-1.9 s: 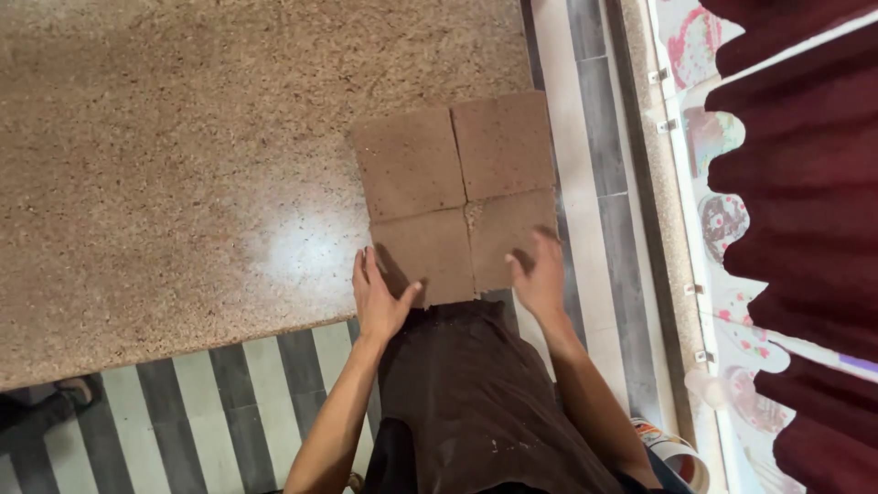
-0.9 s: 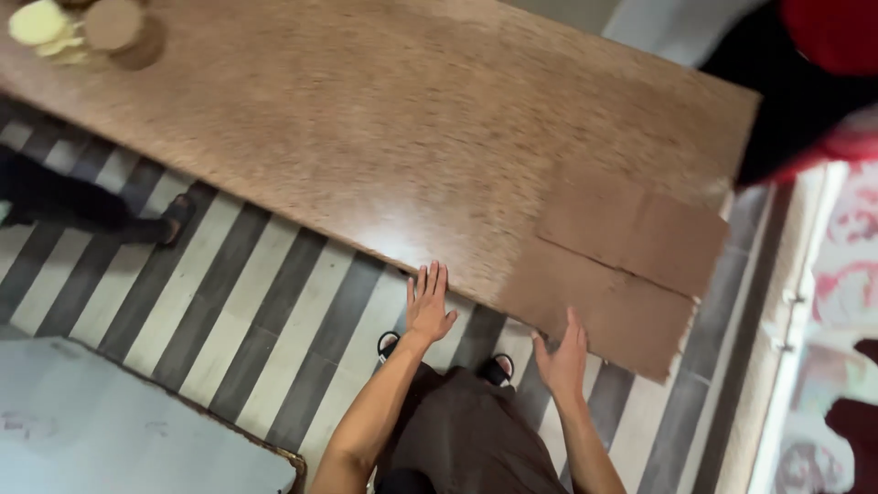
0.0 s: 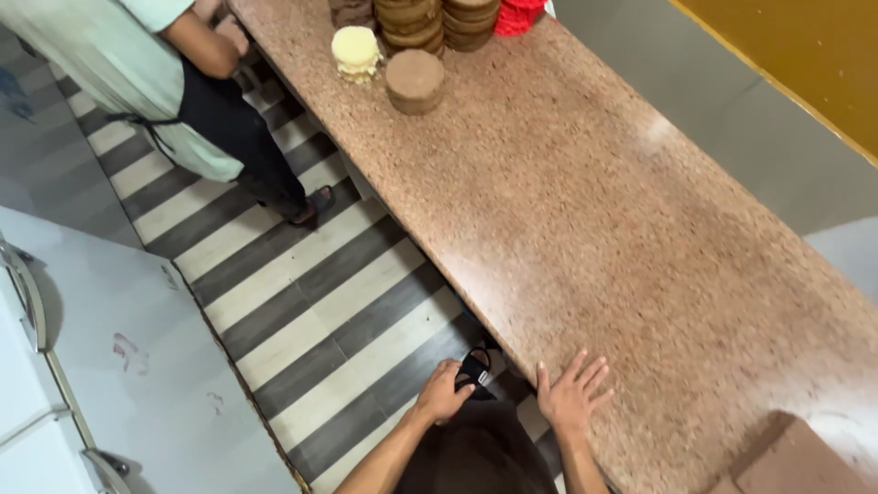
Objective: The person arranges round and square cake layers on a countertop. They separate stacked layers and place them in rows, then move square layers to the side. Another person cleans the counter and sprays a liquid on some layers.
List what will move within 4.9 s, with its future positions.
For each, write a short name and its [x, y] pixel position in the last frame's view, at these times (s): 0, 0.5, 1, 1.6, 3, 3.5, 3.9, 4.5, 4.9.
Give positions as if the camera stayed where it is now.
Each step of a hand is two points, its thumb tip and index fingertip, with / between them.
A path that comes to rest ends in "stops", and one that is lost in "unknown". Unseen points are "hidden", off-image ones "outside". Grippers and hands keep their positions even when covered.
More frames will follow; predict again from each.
stack of small round brown cake layers: [414, 80] [414, 80] [384, 91] [426, 145] [445, 144] [439, 153] [443, 150] [523, 290] [618, 415]
stack of large round brown cake layers: [409, 21] [409, 21] [409, 21] [409, 21] [385, 14] [392, 10] [423, 57] [507, 214] [591, 347]
left hand: [470, 387]/[456, 360] [440, 269]/[424, 253] [388, 125]/[362, 121] [391, 135]/[389, 132] [355, 36]/[377, 40] [361, 30]/[376, 38] [340, 67]/[358, 78] [489, 186]/[499, 201] [560, 288]/[567, 300]
right hand: [538, 367]/[584, 351] [546, 357]/[588, 343] [515, 231]/[528, 237] [444, 165]/[457, 168] [450, 162]/[469, 168] [444, 167]/[470, 185] [449, 166]/[475, 176] [530, 296]/[550, 309] [627, 420]/[636, 431]

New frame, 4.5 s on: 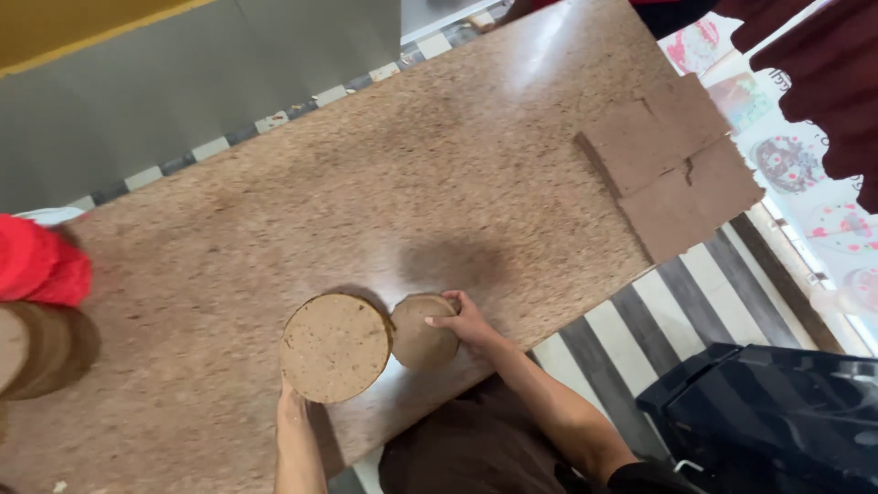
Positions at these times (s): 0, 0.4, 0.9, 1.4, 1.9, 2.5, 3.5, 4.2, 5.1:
stack of small round brown cake layers: [424, 331] [552, 261] [600, 224] [600, 224] [602, 226] [591, 226] [578, 236] stops
stack of large round brown cake layers: [336, 346] [483, 301] [481, 285] [490, 262] [507, 252] stops
left hand: [283, 339]/[303, 326] [422, 281]/[433, 273] [430, 270]/[438, 261] [438, 301]/[434, 294] [597, 269]/[563, 268] [648, 225]/[611, 218] [595, 241]/[555, 250] [582, 243]/[547, 251] [595, 263]/[550, 237]
right hand: [428, 319]/[441, 295] [555, 252]/[560, 241] [565, 251]/[571, 227] [534, 240]/[514, 231] [602, 235]/[592, 212] [619, 220]/[601, 215] [619, 219]/[600, 203] [622, 208]/[604, 194] [621, 221]/[605, 184]

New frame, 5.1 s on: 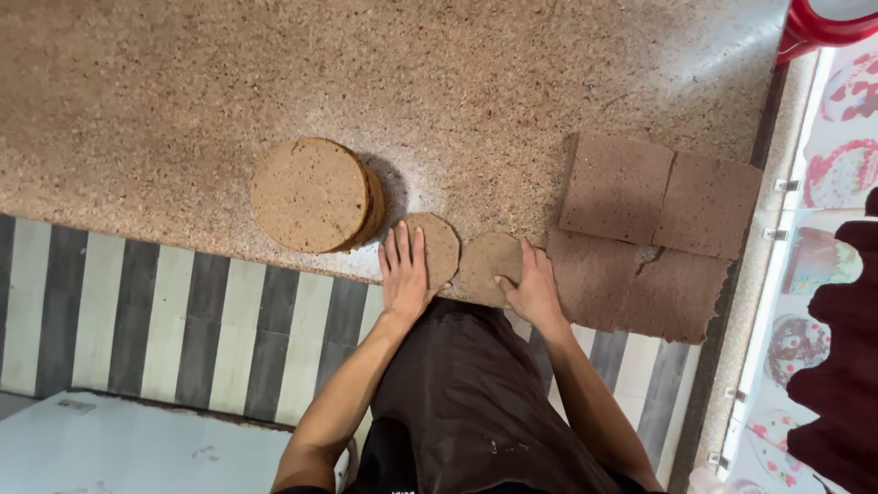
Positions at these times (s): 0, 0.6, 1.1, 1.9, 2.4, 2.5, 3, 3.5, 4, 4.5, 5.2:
stack of small round brown cake layers: [429, 250] [404, 251] stops
stack of large round brown cake layers: [314, 195] [314, 195] [314, 195] [278, 182] [298, 200] [306, 197] [286, 207] [286, 219] [302, 196] [300, 193] [310, 187]
stack of large round brown cake layers: hidden hidden hidden hidden hidden hidden [717, 78] [746, 38] [742, 20] stops
left hand: [442, 288]/[415, 229] [451, 284]/[431, 211] [284, 260]/[269, 249] [244, 205]/[248, 183] [253, 217]/[241, 190] [240, 219]/[241, 189] [241, 229]/[225, 216] [252, 235]/[228, 227] [267, 207]/[245, 200] [258, 211]/[245, 198] [242, 215]/[247, 199]
right hand: [498, 280]/[525, 238] [481, 302]/[494, 229] [391, 240]/[406, 196] [298, 212]/[311, 173] [319, 203]/[341, 170] [337, 198]/[355, 170] [734, 88]/[765, 90] [760, 47]/[807, 47] [481, 128]/[480, 117] [338, 218]/[335, 180] [478, 91]/[487, 72]

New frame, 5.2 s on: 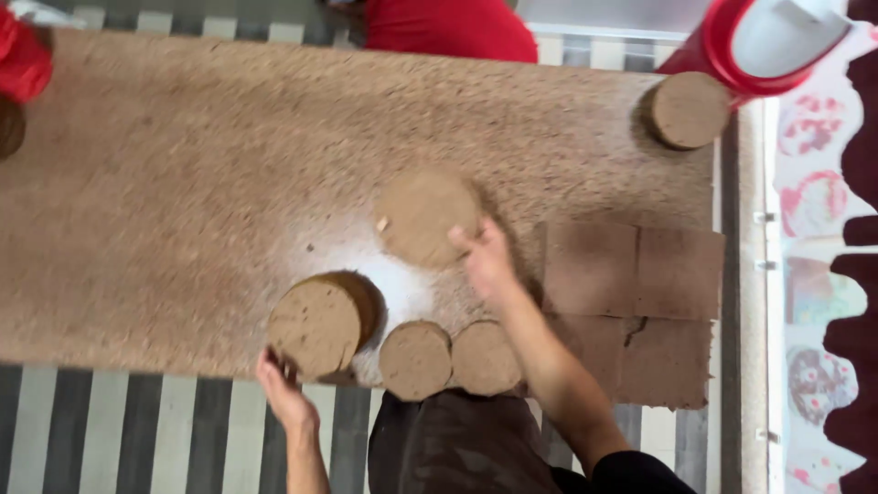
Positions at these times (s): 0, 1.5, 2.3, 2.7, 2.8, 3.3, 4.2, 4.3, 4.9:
stack of large round brown cake layers: [321, 324] [306, 342] [315, 322] [315, 322] [315, 322] [315, 318] [317, 307] stops
stack of large round brown cake layers: [428, 217] [590, 100] stops
stack of large round brown cake layers: hidden hidden [512, 115] [514, 96] stops
stack of large round brown cake layers: hidden hidden hidden hidden hidden hidden [440, 130] [436, 130] [440, 87]
left hand: [263, 365]/[266, 346] [284, 366]/[266, 355] [258, 384]/[263, 372] [280, 370]/[271, 364] [288, 356]/[277, 348] [288, 355]/[280, 344] [281, 381]/[282, 372] [282, 382]/[283, 373] [291, 383]/[290, 375]
right hand: [455, 228]/[460, 208] [320, 368]/[320, 326] [518, 134]/[527, 132] [486, 160]/[502, 156] [433, 219]/[437, 208] [327, 351]/[323, 307] [448, 149]/[466, 138] [451, 145]/[465, 137] [453, 105]/[470, 108]

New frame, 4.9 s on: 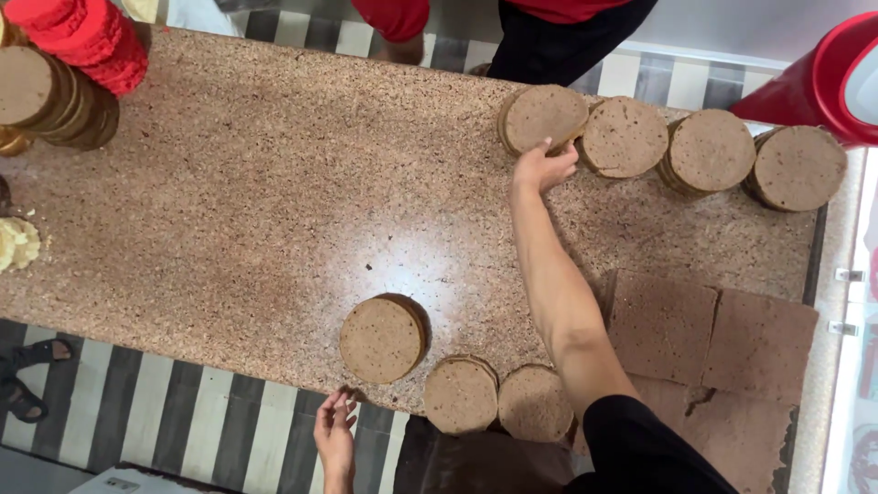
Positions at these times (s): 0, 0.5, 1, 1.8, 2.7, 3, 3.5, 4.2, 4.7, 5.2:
stack of large round brown cake layers: [383, 339] [383, 339] [375, 346] [371, 347] [377, 345] [377, 345] [371, 349] [363, 355] stops
stack of large round brown cake layers: [543, 121] [534, 118] [517, 135] stops
stack of large round brown cake layers: hidden hidden hidden hidden [427, 158] [437, 112] [434, 137] stops
left hand: [340, 401]/[339, 390] [345, 397]/[344, 388] [355, 368]/[343, 357] [352, 366]/[340, 351] [323, 351]/[298, 348] [324, 355]/[298, 351] [322, 358]/[302, 349] [441, 443]/[450, 378] [440, 426]/[450, 363] [457, 396]/[437, 346]
right hand: [550, 139]/[568, 142] [527, 143]/[542, 144] [423, 324]/[424, 303] [381, 358]/[399, 328] [437, 177]/[451, 174] [453, 134]/[457, 134] [393, 349]/[400, 314] [504, 445]/[522, 384] [501, 440]/[531, 369] [523, 404]/[546, 359]

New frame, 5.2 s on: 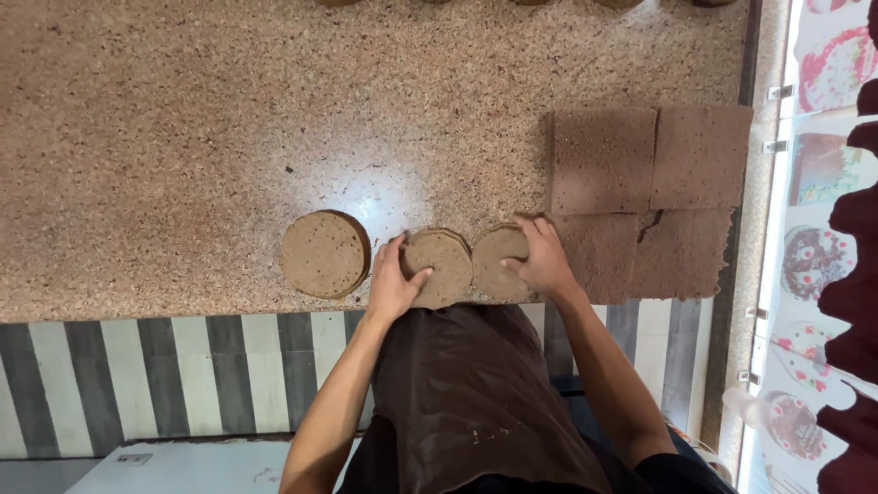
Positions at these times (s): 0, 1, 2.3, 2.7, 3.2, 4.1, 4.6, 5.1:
stack of small round brown cake layers: hidden [424, 190] [437, 174] stops
stack of small round brown cake layers: hidden [505, 186] [510, 171] [510, 171] [507, 175] [480, 187] stops
left hand: [434, 277]/[403, 234] [401, 196]/[387, 189] [434, 194]/[394, 153] [424, 216]/[390, 178] [449, 304]/[412, 249] [294, 260]/[268, 228] [318, 274]/[305, 233] [303, 174]/[294, 155]
right hand: [500, 267]/[514, 219] [526, 194]/[541, 189] [476, 291]/[513, 249] [482, 258]/[523, 219] [474, 180]/[496, 138] [336, 204]/[365, 182] [367, 246]/[387, 233] [358, 172]/[370, 154]

